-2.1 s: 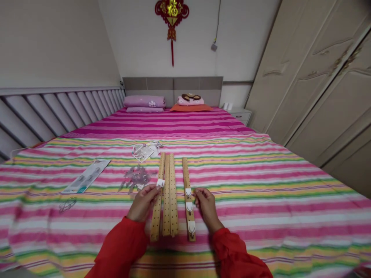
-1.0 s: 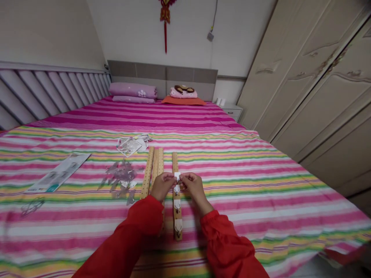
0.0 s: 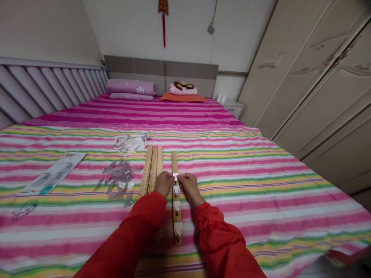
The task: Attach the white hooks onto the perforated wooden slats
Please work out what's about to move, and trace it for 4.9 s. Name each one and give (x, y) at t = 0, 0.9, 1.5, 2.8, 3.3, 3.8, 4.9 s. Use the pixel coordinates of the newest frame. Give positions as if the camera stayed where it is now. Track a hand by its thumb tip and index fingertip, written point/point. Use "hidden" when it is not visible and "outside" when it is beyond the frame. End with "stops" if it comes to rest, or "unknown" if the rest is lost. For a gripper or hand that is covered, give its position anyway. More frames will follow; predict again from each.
white adhesive hook: (131, 185) (131, 185) hidden (153, 176) (171, 180) (176, 173) (175, 166)
right hand: (177, 176)/(179, 178) (176, 175)/(179, 180) (179, 174)/(181, 182) (181, 176)/(181, 180) (173, 179)/(171, 176) (177, 173)/(176, 169) (176, 164)/(178, 165)

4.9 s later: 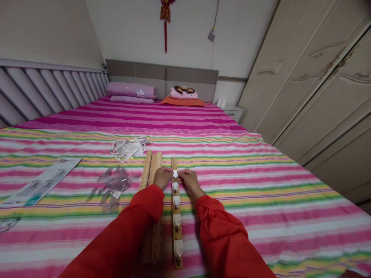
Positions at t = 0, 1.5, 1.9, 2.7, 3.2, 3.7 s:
perforated wooden slat with white hooks: (176, 206) (176, 206) (176, 206) (177, 207) (179, 232) (179, 232)
white adhesive hook: (176, 186) (176, 186) (176, 186) (176, 187) (177, 206) (177, 206)
white adhesive hook: (175, 174) (175, 176) (175, 175) (175, 176) (176, 192) (177, 190)
right hand: (177, 172)/(178, 173) (176, 172)/(179, 174) (182, 173)/(181, 181) (180, 189)/(180, 201) (183, 209)/(181, 218) (185, 210)/(182, 214)

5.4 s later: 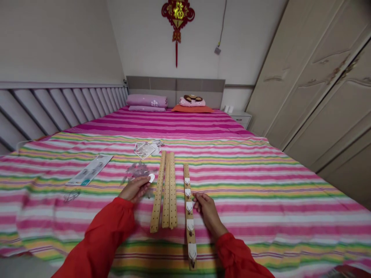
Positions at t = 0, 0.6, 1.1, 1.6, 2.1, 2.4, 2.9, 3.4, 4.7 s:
white adhesive hook: (151, 178) (186, 185) (188, 170) (188, 170) (188, 171) (187, 171) (187, 172) (187, 173) (187, 170)
left hand: (152, 178)/(150, 178) (190, 184)/(188, 181) (191, 171)/(185, 169) (188, 170)/(185, 169) (186, 172)/(186, 170) (186, 173)/(186, 172) (186, 174)/(187, 171) (187, 175)/(188, 173) (143, 186)/(144, 183)
right hand: (195, 193)/(194, 195) (188, 183)/(188, 182) (190, 170)/(192, 171) (189, 169)/(191, 171) (189, 171)/(191, 173) (188, 171)/(191, 173) (188, 172)/(191, 174) (187, 173)/(192, 176) (195, 177)/(195, 179)

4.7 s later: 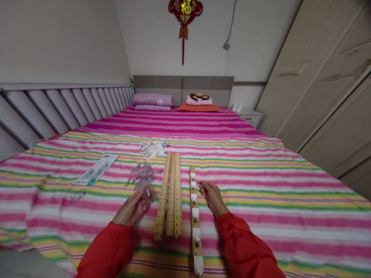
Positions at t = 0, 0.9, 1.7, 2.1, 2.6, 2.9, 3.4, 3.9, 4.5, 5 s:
perforated wooden slat with white hooks: (195, 218) (195, 218) (195, 218) (195, 218) (195, 218) (195, 218) (195, 218) (195, 218) (196, 216) (201, 212)
white adhesive hook: (194, 198) (194, 198) (194, 198) (194, 198) (194, 198) (194, 198) (194, 198) (194, 198) (194, 185) (196, 183)
white adhesive hook: (193, 185) (193, 185) (193, 185) (193, 185) (193, 185) (193, 185) (193, 185) (193, 185) (193, 176) (194, 175)
clear adhesive hook: (147, 192) (194, 180) (193, 168) stops
left hand: (147, 190)/(149, 185) (193, 174)/(192, 175) (193, 167)/(191, 167) (190, 168)/(191, 167) (192, 171)/(194, 168) (192, 172)/(195, 170) (186, 171)/(186, 168) (154, 204)/(154, 199) (144, 204)/(143, 200) (145, 204)/(144, 201)
right hand: (201, 181)/(202, 183) (195, 176)/(194, 177) (195, 167)/(196, 167) (195, 168)/(196, 168) (194, 170)/(193, 167) (191, 171)/(191, 168) (200, 175)/(201, 176) (218, 254)/(213, 252) outside/(196, 270) (215, 277)/(210, 264)

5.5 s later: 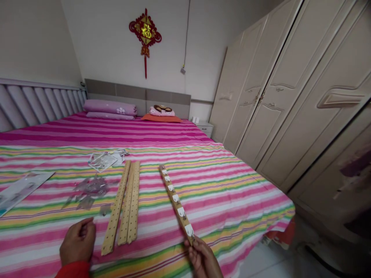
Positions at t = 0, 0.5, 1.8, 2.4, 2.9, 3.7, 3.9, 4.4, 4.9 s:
perforated wooden slat with white hooks: (176, 202) (204, 189) stops
perforated wooden slat: (135, 200) (135, 200) (133, 201) (150, 206) stops
white adhesive hook: (168, 179) (199, 170) (201, 173) stops
white adhesive hook: (165, 172) (197, 164) (200, 168) stops
white adhesive hook: (163, 169) (196, 161) (198, 165) stops
clear adhesive hook: (162, 168) (195, 160) (198, 163) stops
clear adhesive hook: (106, 209) (106, 209) (106, 209) (106, 209) (100, 210) (135, 227) (144, 230) (150, 236) (150, 236)
left hand: (92, 222)/(92, 220) (92, 223)/(92, 220) (90, 225)/(93, 221) (91, 223)/(94, 217) (96, 211)/(99, 209) (132, 222)/(131, 225) (141, 229)/(139, 231) (147, 231)/(145, 230) (148, 230)/(146, 231)
right hand: (192, 243)/(189, 237) (215, 220)/(214, 217) (133, 232)/(134, 241) (151, 244)/(150, 255) (159, 241)/(154, 252) (149, 228)/(149, 227) (149, 230)/(149, 232) (152, 232)/(154, 237) (153, 234)/(155, 237)

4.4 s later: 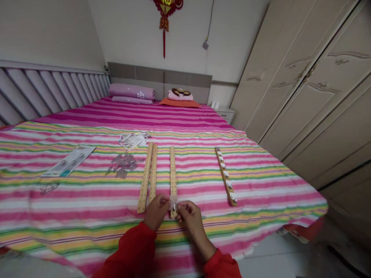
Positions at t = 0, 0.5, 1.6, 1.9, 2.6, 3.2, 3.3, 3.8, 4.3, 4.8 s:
clear adhesive hook: (121, 174) (121, 174) (121, 174) (121, 174) (121, 174) (121, 172) (120, 172) (151, 178) (175, 184) (174, 187)
left hand: (171, 201)/(169, 201) (172, 201)/(170, 201) (171, 196)/(170, 201) (170, 196)/(170, 198) (151, 196)/(153, 195) (121, 175)/(122, 175) (120, 173)/(119, 173) (148, 173)/(147, 172) (174, 178)/(172, 179) (174, 179)/(173, 180)
right hand: (177, 203)/(177, 207) (177, 204)/(178, 207) (175, 202)/(175, 210) (175, 204)/(175, 210) (180, 203)/(178, 213) (189, 200)/(185, 206) (189, 198)/(186, 204) (179, 189)/(178, 193) (178, 185)/(178, 187) (177, 187)/(178, 188)

